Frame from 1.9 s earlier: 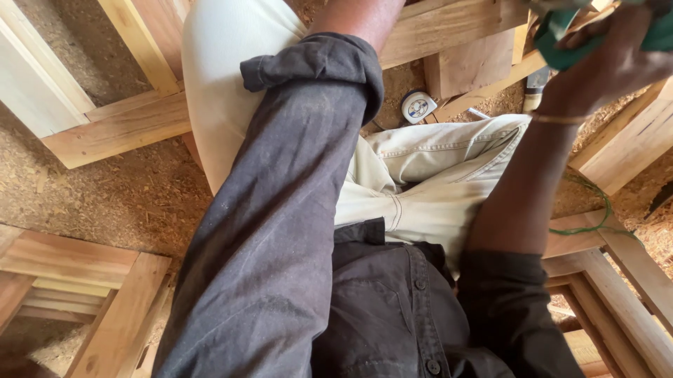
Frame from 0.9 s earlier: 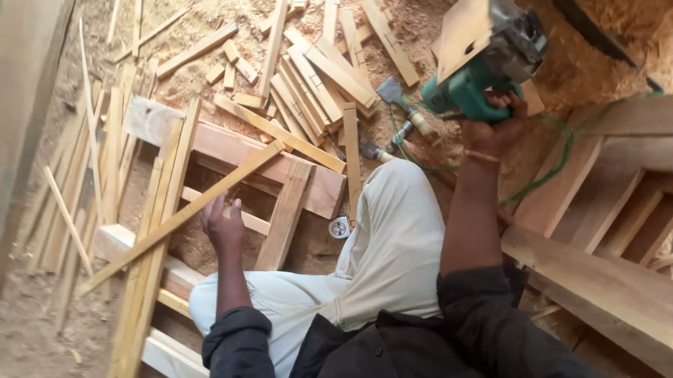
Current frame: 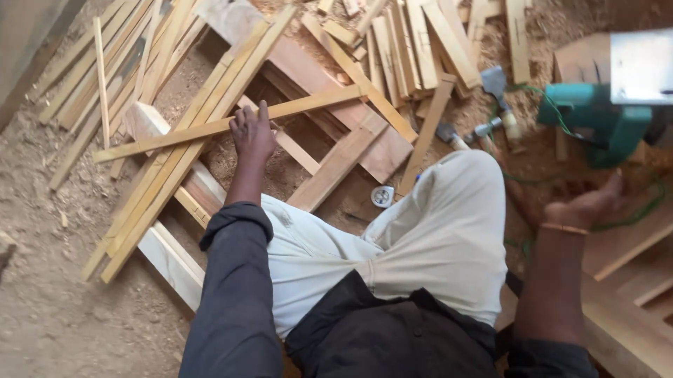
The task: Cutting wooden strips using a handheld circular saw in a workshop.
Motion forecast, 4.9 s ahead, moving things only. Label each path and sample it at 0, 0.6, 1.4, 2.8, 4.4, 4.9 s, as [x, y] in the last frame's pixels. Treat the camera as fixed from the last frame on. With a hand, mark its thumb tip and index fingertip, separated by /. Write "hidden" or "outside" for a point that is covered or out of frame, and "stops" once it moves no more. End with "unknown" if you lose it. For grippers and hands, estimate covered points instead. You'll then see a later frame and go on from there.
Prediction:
long yellow wooden strip: [231, 124] [206, 159] hidden [102, 228] hidden [133, 220]
long yellow wooden strip: hidden hidden hidden [151, 179] hidden [154, 159]
bundle of marked wooden strips: [177, 147] [177, 147] [177, 147] [142, 232] hidden [141, 225]
left hand: [275, 126]/[259, 93] [266, 112]/[263, 98] unknown
right hand: [623, 175]/[623, 170] [422, 205]/[419, 197] [423, 196]/[425, 190] [422, 187]/[424, 180] [420, 188]/[423, 182] [431, 182]/[428, 173]

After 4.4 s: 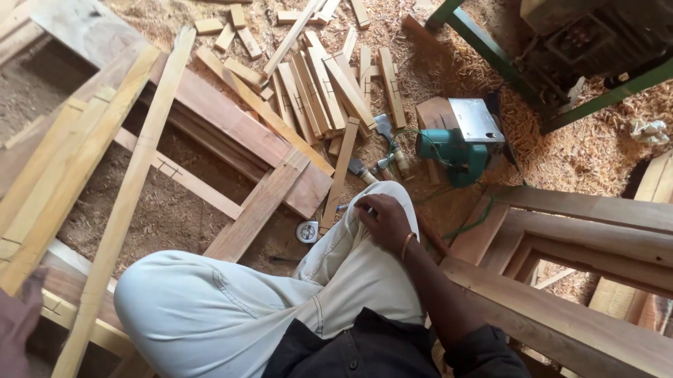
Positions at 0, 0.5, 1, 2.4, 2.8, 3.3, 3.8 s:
green circular saw: [463, 142] [463, 142] [463, 142] [463, 142] [463, 142] [455, 138] [360, 131]
long yellow wooden strip: [129, 194] [129, 194] [130, 212] [176, 173] [190, 159] [169, 171] [155, 190]
long yellow wooden strip: hidden [23, 204] outside stops
right hand: [359, 211]/[360, 206] [366, 206]/[361, 197] [357, 207]/[358, 202] [411, 188]/[406, 187] [469, 186]/[457, 175] [479, 164]/[472, 158] [431, 135]/[432, 134]

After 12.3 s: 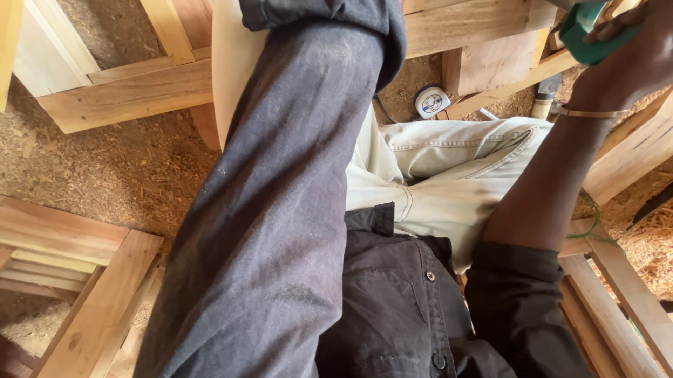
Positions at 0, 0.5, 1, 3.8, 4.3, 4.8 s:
green circular saw: [599, 23] outside [660, 93] [589, 64] [598, 53] [665, 98]
right hand: [665, 1]/[633, 23] outside/[664, 9] outside/[643, 188] [614, 73]/[633, 68] [641, 44]/[648, 46] outside

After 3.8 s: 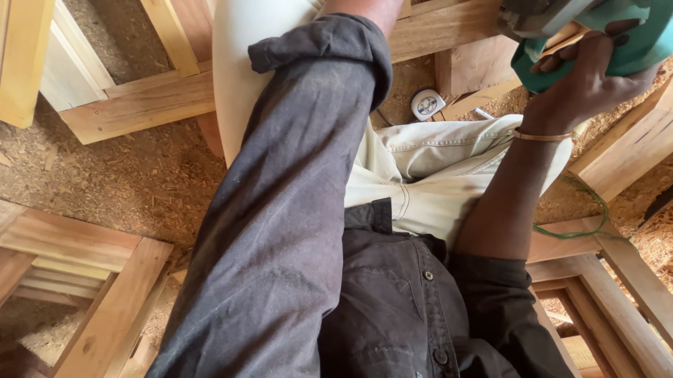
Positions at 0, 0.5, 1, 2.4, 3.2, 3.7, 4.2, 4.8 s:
green circular saw: [584, 37] [592, 26] outside [591, 151] stops
long yellow wooden strip: [27, 58] [27, 58] [27, 58] [27, 58] [27, 58] [27, 58] [27, 58] outside
right hand: [601, 38]/[619, 31] [626, 7]/[634, 8] outside [541, 162]/[538, 151] [517, 161]/[519, 160] [524, 164]/[526, 164] [519, 160]/[521, 159] [518, 158]/[521, 156]

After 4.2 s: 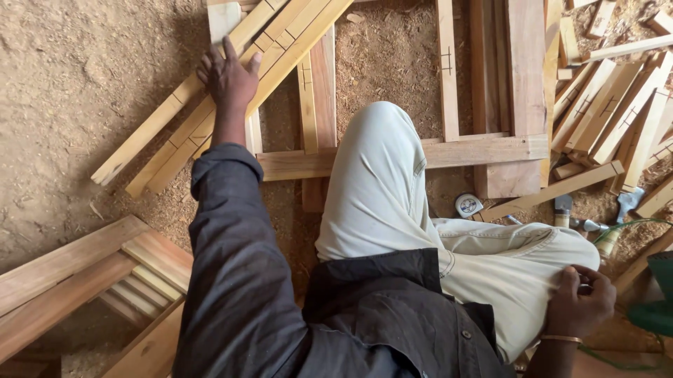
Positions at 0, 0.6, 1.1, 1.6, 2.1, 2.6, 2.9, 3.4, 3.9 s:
long yellow wooden strip: [200, 79] [245, 46] stops
long yellow wooden strip: [276, 76] [283, 69] [319, 69] [439, 56] [456, 52] stops
left hand: [258, 55]/[220, 34] [275, 96]/[260, 63] [294, 87]/[295, 61] [345, 40]/[354, 27] [439, 83]/[439, 66] [421, 99]/[430, 98] [420, 101]/[425, 99] stops
right hand: [572, 279]/[574, 279] [571, 278]/[574, 276] [574, 275]/[576, 273] [573, 268]/[575, 268] [569, 264]/[575, 265] [569, 266]/[572, 267] [568, 266]/[571, 265] stops

